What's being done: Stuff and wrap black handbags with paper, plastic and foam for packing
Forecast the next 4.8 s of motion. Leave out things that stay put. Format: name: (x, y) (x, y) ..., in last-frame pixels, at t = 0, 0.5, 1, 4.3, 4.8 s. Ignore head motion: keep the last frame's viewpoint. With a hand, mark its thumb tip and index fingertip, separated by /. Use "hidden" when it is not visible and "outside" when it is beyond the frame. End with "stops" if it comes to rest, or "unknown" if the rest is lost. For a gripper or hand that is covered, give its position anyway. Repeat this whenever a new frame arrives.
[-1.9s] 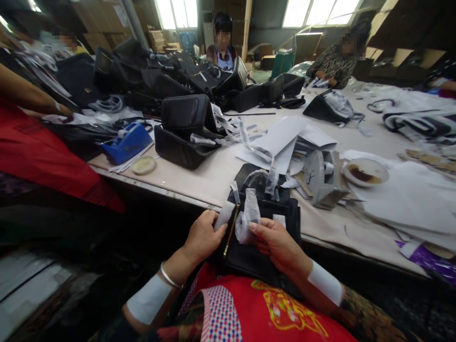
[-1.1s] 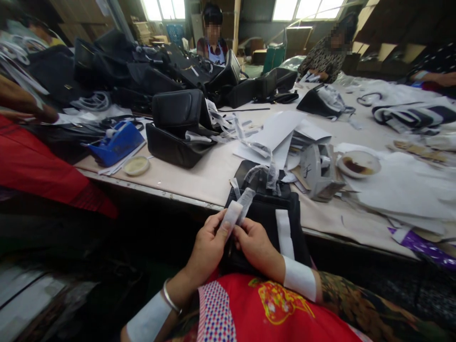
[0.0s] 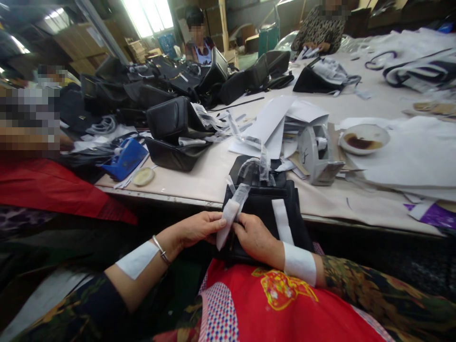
right hand: (234, 224)/(227, 228) (232, 224)/(229, 232) (234, 227)/(231, 235) (350, 159)/(346, 161) (343, 159)/(341, 161)

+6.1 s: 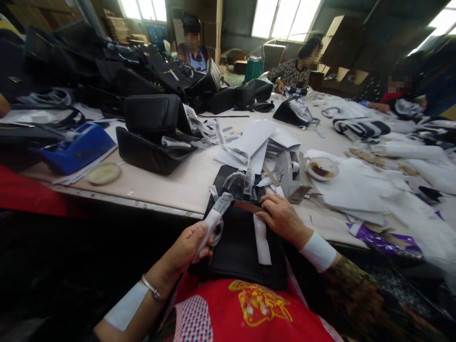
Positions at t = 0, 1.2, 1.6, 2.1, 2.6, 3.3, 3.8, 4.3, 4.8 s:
white paper strip with brown back: (251, 207) (247, 267) (239, 254) (232, 257) (230, 256) (233, 256) (236, 251) (234, 245) (233, 241)
left hand: (207, 224)/(216, 231) (208, 224)/(215, 225) (212, 227)/(218, 225) (218, 239)/(208, 215) (220, 242)/(206, 215) (226, 241)/(220, 237) (220, 239)/(218, 242) (219, 237)/(216, 243) (207, 228)/(210, 235)
right hand: (258, 212)/(262, 213) (236, 251)/(233, 258) (230, 238)/(226, 242) (219, 240)/(213, 236) (213, 232)/(212, 226) (219, 230)/(217, 227) (226, 226)/(221, 233) (216, 232)/(209, 229) (238, 235)/(223, 231)

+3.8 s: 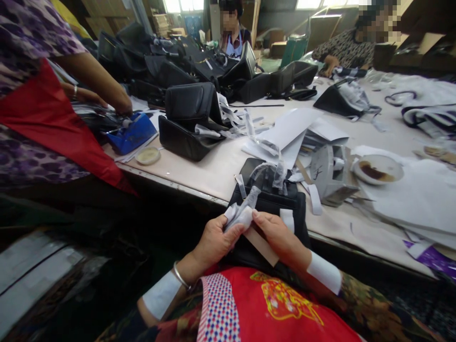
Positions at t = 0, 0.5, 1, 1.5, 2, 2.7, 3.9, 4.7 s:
white paper strip with brown back: (257, 240) (254, 234) (251, 230) (238, 215) hidden hidden hidden (237, 222)
left hand: (244, 225)/(240, 228) (243, 223)/(238, 229) (231, 213)/(234, 221) (244, 225)/(241, 227) (246, 229)/(245, 225) (246, 226)/(252, 222) (246, 229)/(242, 233) (246, 228)/(243, 232)
right hand: (251, 214)/(245, 220) (240, 219)/(233, 214) (262, 225)/(247, 219) (241, 218)/(242, 222) (236, 217)/(236, 224) (235, 213)/(229, 211) (237, 223)/(240, 224) (248, 229)/(240, 225)

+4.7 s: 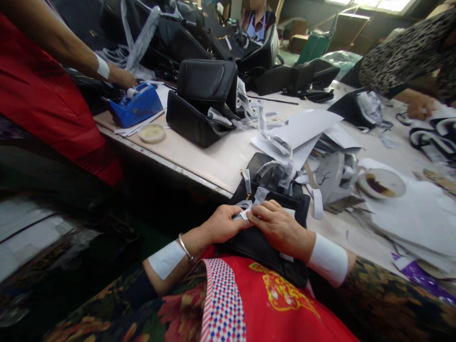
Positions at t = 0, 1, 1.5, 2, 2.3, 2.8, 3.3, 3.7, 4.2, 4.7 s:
white paper strip with brown back: (244, 216) (254, 212) (254, 212) (254, 212) (255, 214) (250, 212) (250, 212) (249, 209) (246, 204) (240, 200)
left hand: (253, 223)/(247, 225) (253, 216)/(250, 217) (254, 216)/(248, 209) (250, 217)/(249, 217) (251, 219)/(252, 217) (248, 220)/(250, 218) (248, 221)/(252, 214) (249, 219)/(251, 215) (239, 206)/(244, 211) (242, 206)/(243, 200)
right hand: (254, 224)/(246, 218) (407, 184)/(395, 184) (372, 191)/(368, 196) (345, 208)/(345, 216) (270, 219)/(269, 229) (250, 216)/(253, 229) (252, 220)/(253, 229) (252, 218)/(251, 223) (244, 211)/(242, 216) (261, 221)/(251, 213)

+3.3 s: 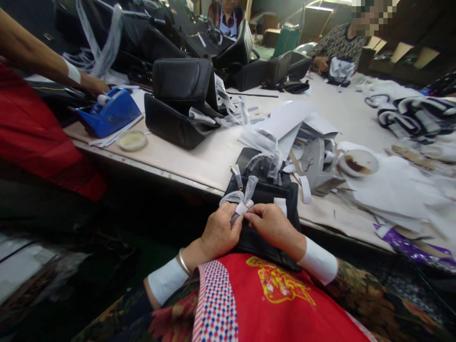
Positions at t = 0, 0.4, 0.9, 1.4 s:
white paper strip with brown back: (243, 207) (241, 205) (237, 199) (231, 197)
left hand: (241, 216)/(245, 209) (242, 214)/(244, 210) (231, 203)/(236, 206) (234, 203)/(234, 196)
right hand: (246, 214)/(247, 223) (245, 212)/(245, 217) (236, 207)/(235, 212) (253, 215)/(243, 207)

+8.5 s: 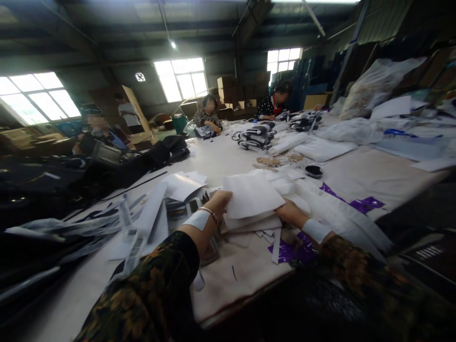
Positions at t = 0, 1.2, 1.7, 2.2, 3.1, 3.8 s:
white foam sheet: (252, 195) (181, 301) outside outside outside outside
left hand: (236, 184)/(235, 185) outside outside outside outside outside
right hand: (270, 200)/(272, 200) (186, 318)/(199, 300) outside outside outside outside

